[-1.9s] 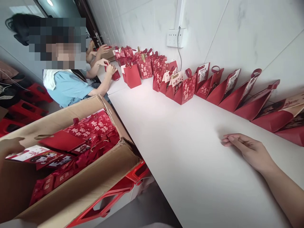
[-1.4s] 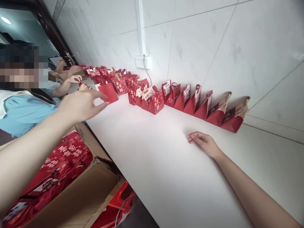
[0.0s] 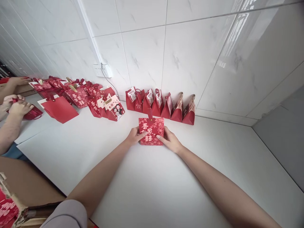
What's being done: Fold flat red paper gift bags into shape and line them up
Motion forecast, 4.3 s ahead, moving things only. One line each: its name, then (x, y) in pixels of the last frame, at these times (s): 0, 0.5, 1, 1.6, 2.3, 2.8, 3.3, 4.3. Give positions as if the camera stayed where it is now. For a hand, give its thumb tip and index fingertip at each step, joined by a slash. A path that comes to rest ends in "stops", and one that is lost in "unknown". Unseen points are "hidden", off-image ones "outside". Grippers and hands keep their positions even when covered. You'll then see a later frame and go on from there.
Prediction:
red floral gift bag with gold characters: (151, 131) (153, 124) (156, 126) (156, 129) (156, 126) (153, 126) stops
left hand: (148, 133)/(148, 129) (146, 124)/(149, 127) (152, 137)/(152, 128) (148, 131)/(140, 137) (139, 129)/(141, 137) (149, 132)/(149, 127) (150, 137)/(152, 130) (149, 132)/(149, 119)
right hand: (158, 136)/(158, 127) (159, 141)/(160, 133) (161, 133)/(159, 130) (158, 135)/(163, 138) (161, 134)/(164, 135) (159, 143)/(158, 132) (162, 135)/(158, 131) (158, 138)/(160, 122)

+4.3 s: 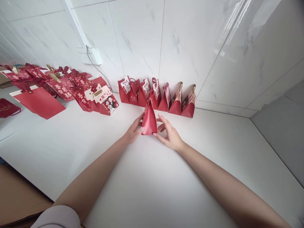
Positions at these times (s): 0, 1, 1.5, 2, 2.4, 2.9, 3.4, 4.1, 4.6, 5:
red floral gift bag with gold characters: (149, 120) (151, 123) (151, 121) (146, 123) (147, 122) (147, 121) (143, 119) (149, 119) stops
left hand: (145, 128)/(145, 113) (146, 130)/(146, 114) (144, 126)/(151, 118) (131, 117)/(141, 117) (134, 118)/(144, 118) (136, 117)/(144, 120) (134, 116)/(141, 117) (143, 122)/(146, 119) (141, 121)/(143, 122) (138, 119)/(141, 120)
right hand: (155, 134)/(157, 116) (159, 128)/(160, 129) (156, 132)/(156, 115) (156, 130)/(157, 126) (158, 127)/(157, 127) (155, 140)/(155, 127) (153, 138)/(144, 131) (154, 137)/(149, 126) (157, 136)/(156, 122) (152, 145)/(156, 121)

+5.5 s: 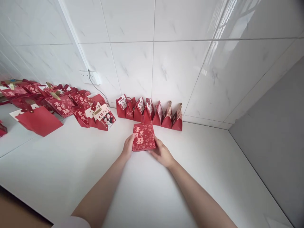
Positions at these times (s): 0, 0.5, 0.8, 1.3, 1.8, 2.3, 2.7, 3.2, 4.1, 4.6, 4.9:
red floral gift bag with gold characters: (143, 137) (142, 136) (142, 137) (150, 131) (149, 136) (149, 136) (148, 134) (145, 133) (148, 136) (134, 133) (133, 134)
left hand: (135, 134)/(140, 133) (134, 133)/(138, 134) (134, 133)/(137, 135) (133, 137)/(141, 133) (139, 140)/(140, 138) (140, 140)/(141, 141) (139, 138)/(141, 134) (146, 145)/(148, 136) (151, 152)/(143, 132) (126, 135)/(141, 131) (127, 135)/(139, 129)
right hand: (150, 151)/(154, 134) (154, 149)/(151, 136) (154, 149)/(151, 138) (153, 146)/(152, 139) (151, 149)/(153, 135) (150, 151)/(153, 136) (154, 149)/(154, 135) (155, 148)/(153, 139) (156, 145)/(161, 152) (153, 148)/(152, 146) (154, 147)/(152, 148)

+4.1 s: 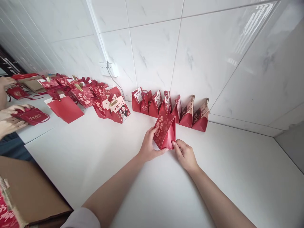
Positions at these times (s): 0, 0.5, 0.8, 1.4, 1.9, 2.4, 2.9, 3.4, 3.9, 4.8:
red floral gift bag with gold characters: (165, 131) (149, 126) (148, 128) (155, 128) (163, 132) (165, 131) (165, 131) (164, 143) stops
left hand: (167, 149)/(159, 127) (141, 128)/(157, 125) (142, 128)/(154, 123) (147, 131)/(156, 128) (154, 130)/(159, 126) (156, 131)/(160, 127) (156, 131)/(159, 129) (165, 141)/(161, 136) stops
right hand: (174, 143)/(179, 151) (169, 145)/(168, 143) (170, 145)/(168, 145) (170, 145)/(168, 141) (173, 141)/(173, 135) (173, 140)/(173, 136) (173, 141)/(173, 136) (178, 132)/(179, 117) (185, 135)/(181, 133) (186, 135)/(187, 136)

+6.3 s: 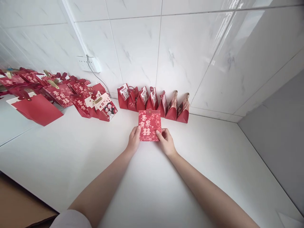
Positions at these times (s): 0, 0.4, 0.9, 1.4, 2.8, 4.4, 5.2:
red floral gift bag with gold characters: (150, 125) (151, 126) (151, 126) (153, 131) (153, 125) (151, 130) (151, 130)
left hand: (140, 126)/(143, 129) (141, 127)/(145, 128) (142, 127)/(146, 127) (144, 130)/(148, 128) (150, 136)/(148, 128) (147, 133)/(151, 124) (147, 132)/(150, 123)
right hand: (158, 131)/(159, 131) (159, 132)/(157, 136) (160, 131)/(157, 135) (161, 132)/(157, 134) (163, 128)/(164, 133) (154, 142)/(158, 123) (154, 141)/(155, 126)

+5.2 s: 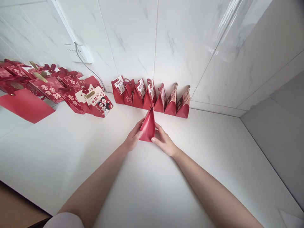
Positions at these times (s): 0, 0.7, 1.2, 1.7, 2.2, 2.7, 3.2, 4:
red floral gift bag with gold characters: (148, 127) (145, 131) (152, 121) (150, 128) (148, 125) (148, 125) (148, 125) (148, 132)
left hand: (144, 130)/(147, 119) (105, 119)/(87, 121) (146, 130)/(149, 128) (142, 127)/(140, 117) (136, 122)/(143, 121) (136, 123)/(143, 122) (137, 123)/(143, 123) (141, 127)/(141, 122)
right hand: (151, 139)/(153, 122) (150, 141)/(154, 123) (155, 134)/(163, 119) (156, 132)/(156, 131) (157, 130)/(157, 132) (156, 130)/(157, 132) (156, 131)/(157, 132) (157, 132)/(161, 123)

